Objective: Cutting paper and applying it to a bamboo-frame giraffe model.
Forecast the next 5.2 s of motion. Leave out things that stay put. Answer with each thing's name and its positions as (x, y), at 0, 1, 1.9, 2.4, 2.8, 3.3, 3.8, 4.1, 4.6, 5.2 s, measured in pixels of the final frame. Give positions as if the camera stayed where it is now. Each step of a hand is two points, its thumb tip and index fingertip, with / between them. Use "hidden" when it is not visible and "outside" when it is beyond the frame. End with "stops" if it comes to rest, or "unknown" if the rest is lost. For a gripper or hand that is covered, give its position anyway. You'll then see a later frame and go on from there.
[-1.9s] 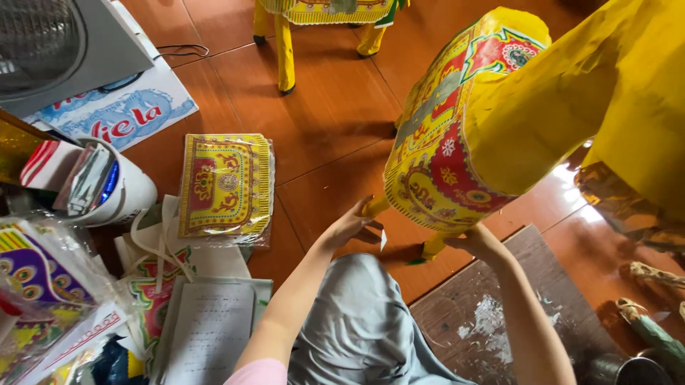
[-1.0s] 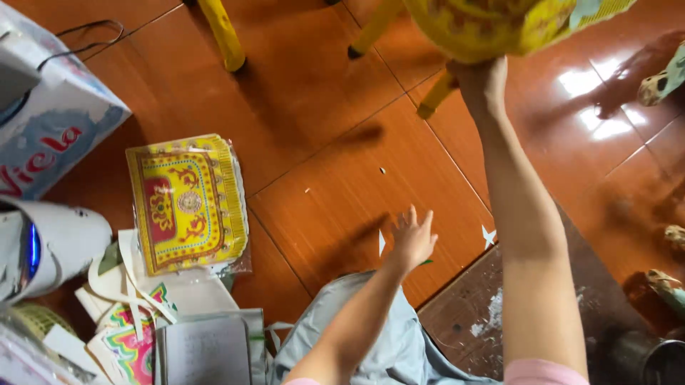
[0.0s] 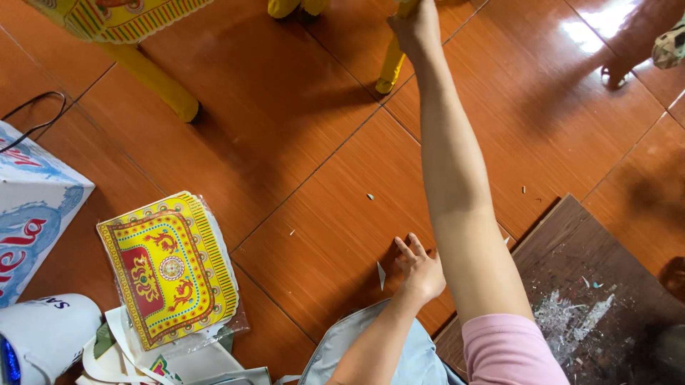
yellow decorated paper animal: (400, 21) outside stops
bamboo-frame animal with green paper: hidden outside outside outside outside outside outside outside (663, 318) (567, 273)
left hand: (446, 272)/(438, 240) (417, 260)/(417, 238) (469, 351)/(474, 313) (466, 349)/(475, 309) (465, 347)/(474, 308) (472, 348)/(480, 310) (478, 347)/(486, 309) (478, 339)/(477, 316) (494, 320)/(505, 304) (461, 317)/(468, 306)
right hand: (383, 5)/outside outside outside outside outside outside outside outside outside (518, 332)/(538, 327)

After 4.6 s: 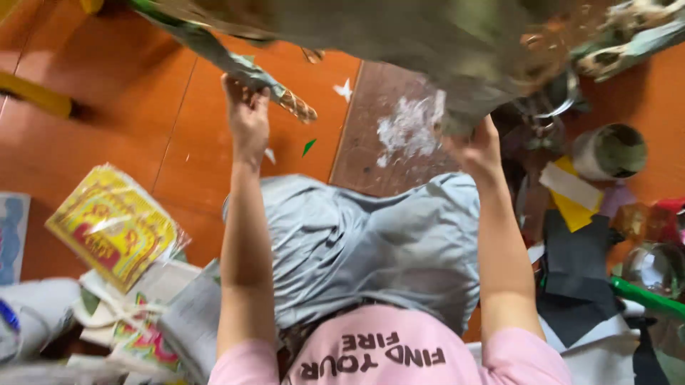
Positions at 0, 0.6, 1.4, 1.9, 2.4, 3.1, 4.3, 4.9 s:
bamboo-frame animal with green paper: (428, 37) (396, 70) (371, 72) (368, 67) (363, 69) (383, 39) (456, 123) (456, 123)
left hand: (268, 85)/(248, 59) (289, 120)/(287, 108) (268, 81)/(264, 74) (260, 80)/(255, 73) (282, 149)/(271, 128) (268, 148)/(271, 152) (301, 293)/(296, 290) (284, 356)/(283, 360)
right hand: (443, 130)/(455, 106) (402, 142)/(411, 128) (410, 128)/(414, 119) (427, 142)/(423, 126) (433, 126)/(437, 111) (403, 166)/(404, 153) (380, 259)/(370, 265) (449, 335)/(435, 331)

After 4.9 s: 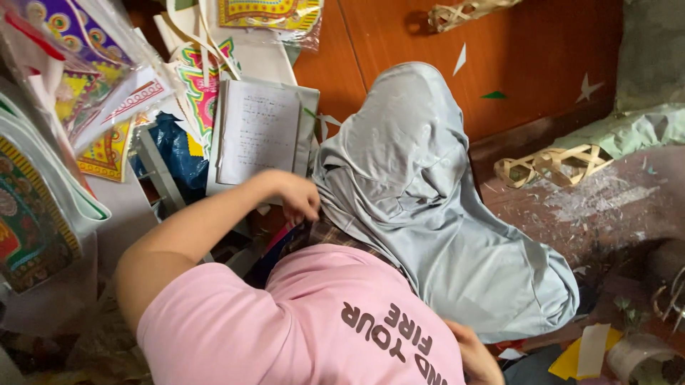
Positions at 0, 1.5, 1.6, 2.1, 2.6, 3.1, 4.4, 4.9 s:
black paper sheets: (530, 369) (530, 369) (530, 369) (530, 369) outside outside outside outside
left hand: (315, 215)/(309, 216) (399, 117)/(414, 105) (444, 153)/(458, 146) (478, 173)/(480, 172) (476, 168)/(477, 167) (474, 168)/(477, 167) (485, 155)/(487, 154) (485, 78)/(485, 74)
right hand: (440, 337)/(429, 322) (506, 311)/(512, 305) (507, 321)/(513, 318) (462, 379)/(463, 380) outside outside outside (596, 226)/(609, 215)

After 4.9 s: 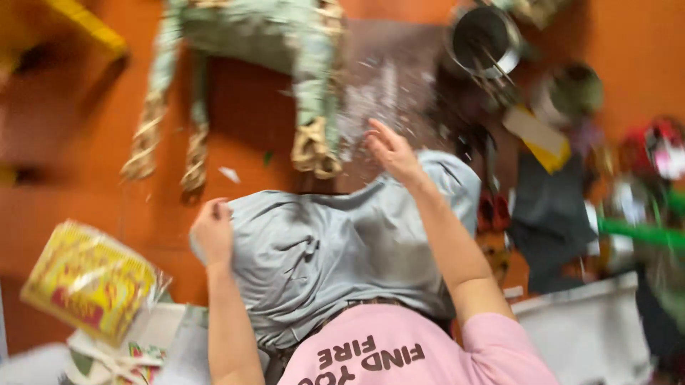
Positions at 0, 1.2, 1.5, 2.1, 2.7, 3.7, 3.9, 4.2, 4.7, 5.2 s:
stack of handwritten notes: (193, 348) (193, 348) outside outside outside stops
pack of yellow patterned paper: (91, 283) (91, 283) (91, 283) (91, 283) (91, 283) (35, 344) (6, 359) outside stops
folded white-backed yellow paper sheets: (161, 326) (161, 326) (161, 326) (161, 326) (161, 326) (161, 326) (161, 326) (139, 349) (143, 360) (137, 362)
left hand: (222, 204)/(222, 200) (171, 286)/(165, 282) (187, 358)/(181, 358) (184, 349)/(184, 346) (197, 316)/(189, 315) (172, 286)/(147, 290) (163, 301)/(146, 303) (170, 311)/(151, 324) (174, 321)/(164, 320) (160, 331)/(140, 335)
right hand: (374, 140)/(370, 126) (409, 101)/(403, 107) (411, 88)/(407, 93) (399, 91)/(394, 97) (396, 101)/(392, 106) (417, 113)/(414, 115) (412, 116)/(410, 118) (401, 113)/(398, 115) (393, 117)/(391, 118) (389, 118)/(387, 119)

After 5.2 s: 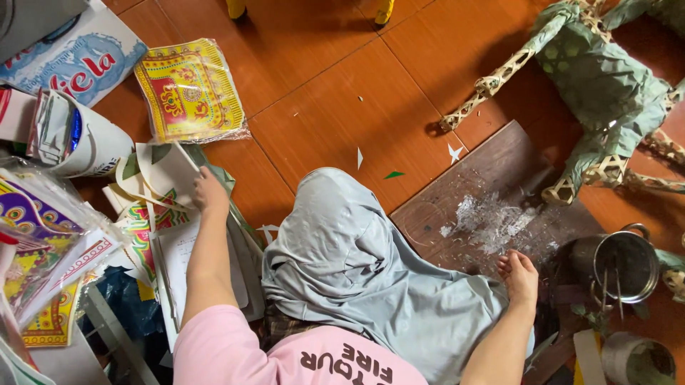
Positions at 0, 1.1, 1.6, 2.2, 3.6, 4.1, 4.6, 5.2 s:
stack of handwritten notes: (198, 273) (198, 273) (198, 273) (198, 273) (212, 265) (232, 238) stops
folded white-backed yellow paper sheets: (177, 182) (171, 202) (176, 254) (353, 232) (359, 228) (376, 206) (486, 203) (468, 141)
left hand: (213, 182)/(199, 169) (162, 188)/(159, 185) (224, 149)/(228, 147) (340, 237)/(347, 227) (264, 207)/(255, 200) (247, 184)/(237, 173) (417, 183)/(414, 168) (414, 149)/(408, 133)
right hand: (514, 251)/(510, 249) (515, 233)/(513, 230) (511, 230)/(507, 223) (407, 249)/(400, 237) (399, 258)/(400, 237) (401, 242)/(399, 222) (490, 227)/(480, 213) (499, 174)/(503, 153)

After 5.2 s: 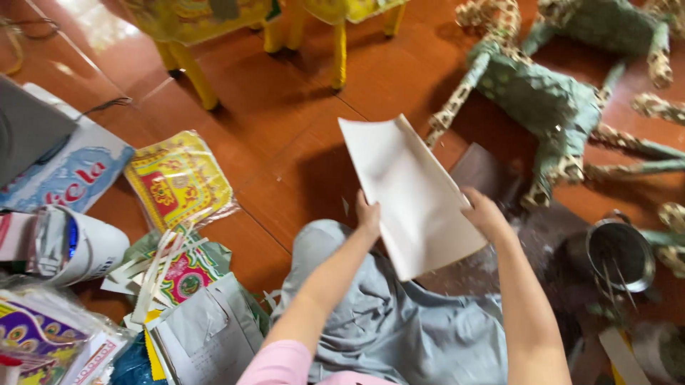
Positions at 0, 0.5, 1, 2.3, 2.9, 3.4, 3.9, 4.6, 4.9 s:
folded white-backed yellow paper sheets: (412, 195) (403, 195) (412, 194) (403, 215) (415, 209) (402, 206) (394, 217) stops
left hand: (380, 201)/(370, 187) (392, 199)/(376, 183) (366, 195)/(370, 190) (351, 194)/(357, 188) (360, 183)/(368, 185) (366, 181)/(373, 182) (343, 189)/(350, 185) (341, 184)/(347, 177) (341, 184)/(348, 177)
right hand: (462, 210)/(461, 188) (449, 241)/(464, 226) (463, 241)/(478, 237) (397, 324)/(380, 316) (379, 294)/(384, 294) (368, 287)/(378, 274) (379, 274)/(385, 271) (375, 270)/(378, 262) (374, 273)/(380, 270)

